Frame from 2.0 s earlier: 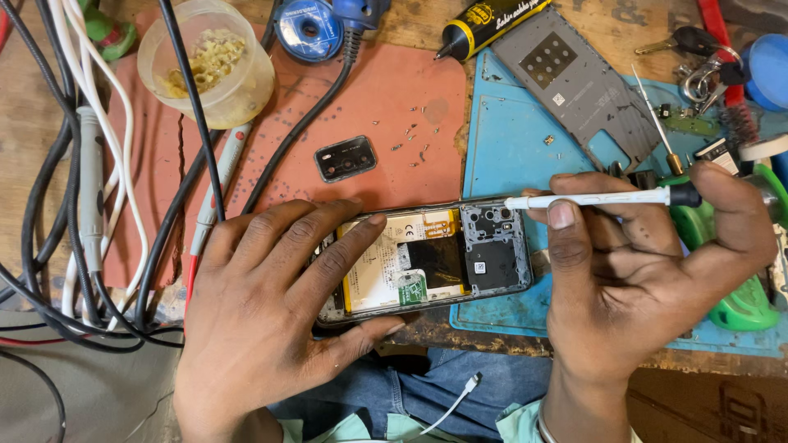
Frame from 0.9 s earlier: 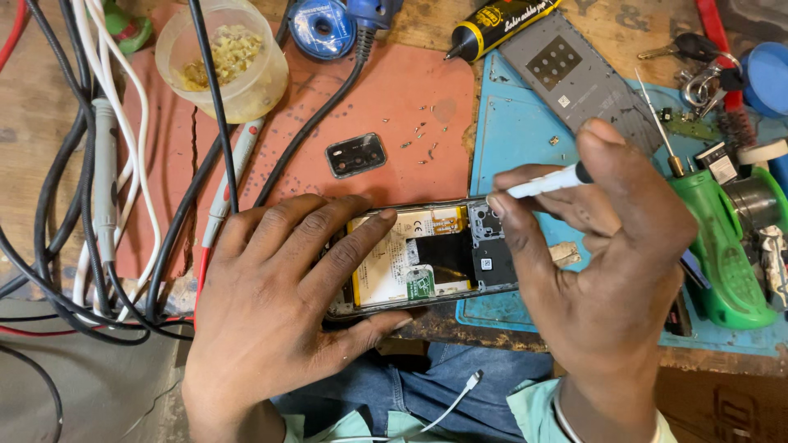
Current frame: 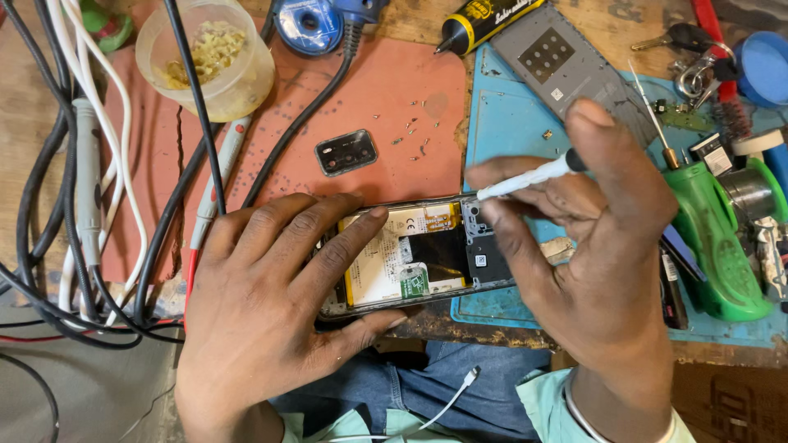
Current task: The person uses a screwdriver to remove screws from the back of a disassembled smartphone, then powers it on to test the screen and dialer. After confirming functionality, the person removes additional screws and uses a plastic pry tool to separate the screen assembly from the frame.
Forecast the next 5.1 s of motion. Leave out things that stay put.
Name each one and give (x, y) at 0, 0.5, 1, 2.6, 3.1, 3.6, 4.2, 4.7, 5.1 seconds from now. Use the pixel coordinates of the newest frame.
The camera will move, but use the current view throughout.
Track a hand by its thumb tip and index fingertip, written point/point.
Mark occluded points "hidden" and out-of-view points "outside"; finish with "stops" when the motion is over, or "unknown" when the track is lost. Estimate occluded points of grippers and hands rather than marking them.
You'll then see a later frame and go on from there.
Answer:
white precision screwdriver with black cap: (527, 180) (570, 160) (520, 152) (590, 246) (593, 255) (592, 262) (568, 256) (536, 236) (512, 231)
right hand: (486, 201)/(597, 121) (536, 175)/(653, 116) (522, 159)/(576, 146) (589, 245)/(655, 243) (600, 251)/(672, 245) (598, 257)/(664, 248) (551, 253)/(638, 221) (508, 242)/(591, 183) (503, 247)/(578, 187)

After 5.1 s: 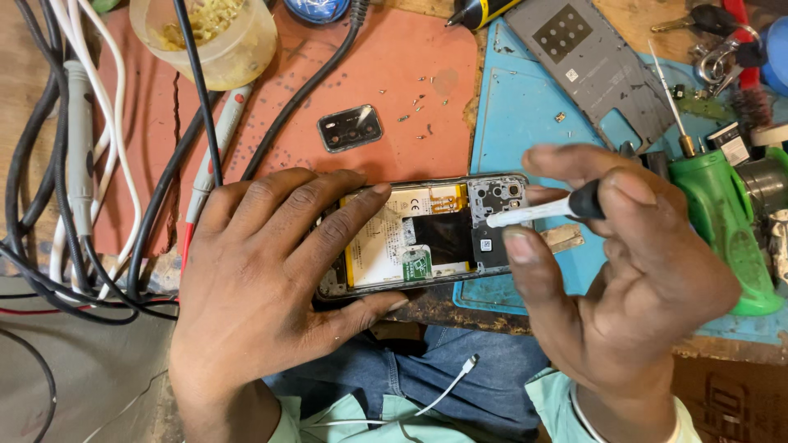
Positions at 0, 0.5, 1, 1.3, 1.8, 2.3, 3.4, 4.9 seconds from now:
white precision screwdriver with black cap: (536, 213) (566, 204) (580, 192) (602, 157) (538, 138) (552, 141) (652, 169) (425, 211)
left hand: (398, 296)/(374, 186) (400, 298)/(374, 190) (399, 299)/(374, 190) (399, 298)/(376, 188) (401, 298)/(376, 188) (399, 298)/(375, 190) (389, 295)/(378, 197) (374, 310)/(268, 129)
right hand: (523, 231)/(615, 166) (532, 233)/(650, 177) (538, 219)/(672, 162) (592, 175)/(702, 155) (535, 139)/(607, 162) (566, 146)/(645, 158) (633, 198)/(778, 167) (388, 215)/(471, 183)

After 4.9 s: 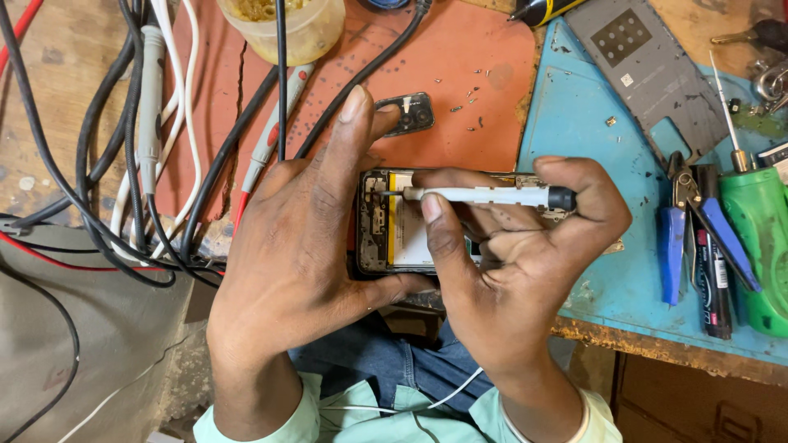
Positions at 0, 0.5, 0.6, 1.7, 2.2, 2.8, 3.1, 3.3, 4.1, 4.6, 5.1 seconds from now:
white precision screwdriver with black cap: (480, 196) (492, 196) (600, 207) (700, 200) (703, 210) (697, 209) (660, 171) (684, 154) (688, 153) (682, 155) (672, 156)
opened smartphone with exposed battery: (462, 224) (472, 221) (471, 218) (479, 217) stops
left hand: (410, 292)/(346, 94) (418, 289)/(358, 90) (426, 286)/(365, 93) (429, 281)/(389, 107) (428, 284)/(390, 110) (429, 285)/(391, 109) (429, 288)/(393, 110) (429, 290)/(400, 112) (432, 291)/(413, 116) (434, 290)/(418, 121) (432, 291)/(417, 123)
right hand: (439, 197)/(535, 171) (474, 199)/(601, 171) (564, 194)/(733, 184) (662, 199)/outside (642, 217)/(780, 215) (632, 209)/(771, 202) (621, 189)/(749, 143) (607, 175)/(749, 114) (609, 161)/(765, 109) (602, 172)/(759, 108) (607, 169)/(715, 137)

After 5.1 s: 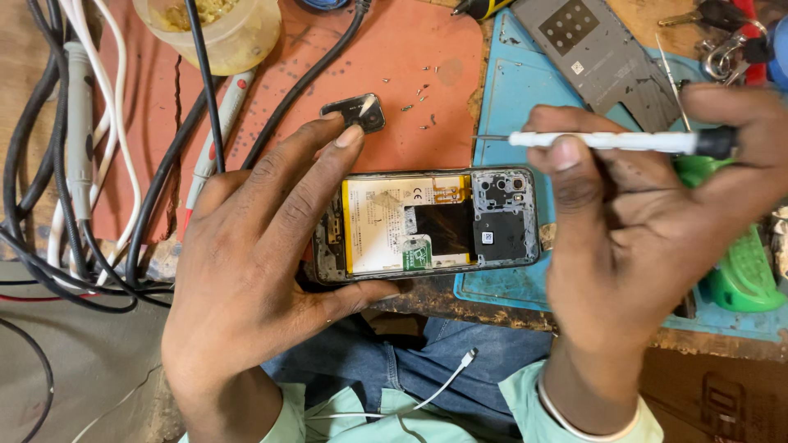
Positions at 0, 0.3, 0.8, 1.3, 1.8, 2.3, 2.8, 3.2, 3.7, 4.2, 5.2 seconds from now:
white precision screwdriver with black cap: (609, 141) (543, 133) (540, 133) (663, 190) (666, 235) (662, 234) (665, 237) (637, 212) (663, 204) (657, 185) (699, 190)
left hand: (388, 300)/(343, 132) (389, 297)/(347, 133) (388, 297)/(350, 135) (390, 299)/(355, 138) stops
right hand: (551, 160)/(647, 120) (517, 130)/(586, 136) (517, 131)/(599, 132) (642, 185)/(732, 171) (654, 230)/(743, 228) (651, 230)/(739, 233) (639, 242)/(745, 232) (606, 217)/(714, 162) (602, 206)/(716, 141) (588, 209)/(692, 135) (623, 191)/(753, 150)

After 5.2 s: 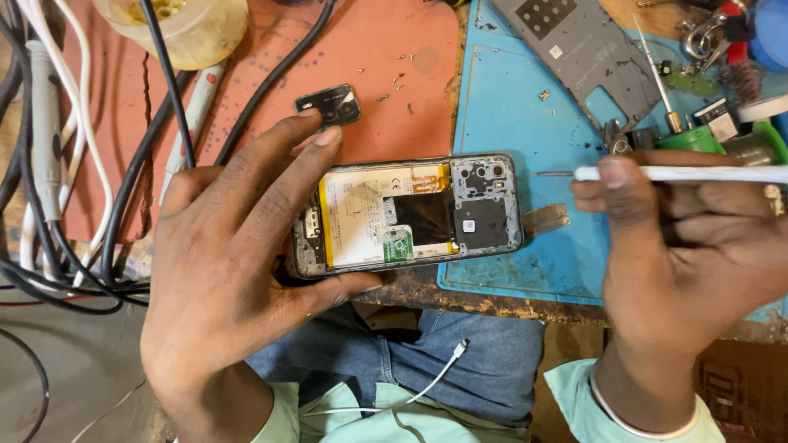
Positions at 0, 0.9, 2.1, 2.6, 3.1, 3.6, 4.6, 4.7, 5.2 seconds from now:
white precision screwdriver with black cap: (677, 174) (488, 105) (531, 182) (558, 195) (563, 196) (565, 197) (628, 262) (614, 260) (596, 274)
tiny metal screw: hidden (392, 89) (424, 226) (413, 229) (414, 223) (417, 222) hidden hidden hidden
left hand: (366, 288)/(327, 133) (367, 294)/(327, 135) (435, 235)/(407, 198) (420, 228)/(408, 212) (412, 228)/(400, 214) (411, 232)/(402, 207) (449, 282)/(413, 159) stops
right hand: (602, 178)/(729, 130) (482, 108)/(541, 110) (553, 169)/(584, 120) (562, 184)/(642, 133) (567, 195)/(651, 146) (568, 196)/(651, 152) (568, 259)/(571, 240) (560, 264)/(565, 245) (541, 267)/(705, 284)

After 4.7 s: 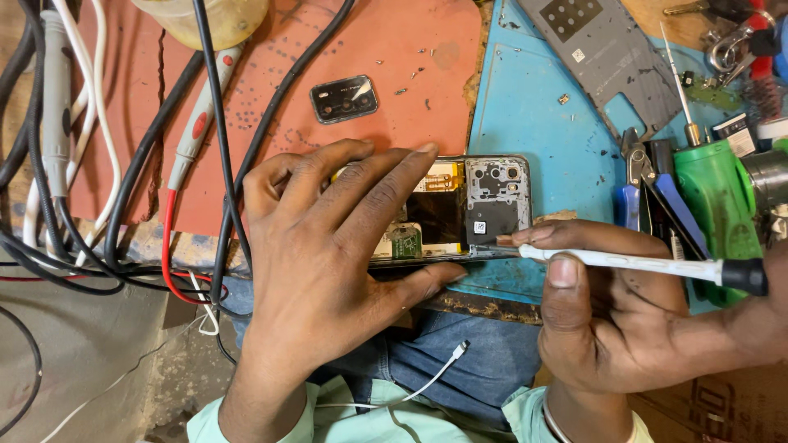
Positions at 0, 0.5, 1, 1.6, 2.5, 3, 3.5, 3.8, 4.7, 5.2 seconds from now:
white precision screwdriver with black cap: (622, 261) (604, 273) (588, 280) (605, 268) (600, 270) (562, 262) (564, 240) (550, 231) (562, 249) (604, 176)
right hand: (568, 263)/(572, 245) (548, 265)/(716, 285) (539, 268)/(692, 298) (558, 266)/(714, 282) (553, 262)/(717, 278) (523, 260)/(647, 209) (517, 255)/(641, 187) (511, 242)/(648, 168) (509, 269)/(635, 195) (562, 171)/(655, 176)

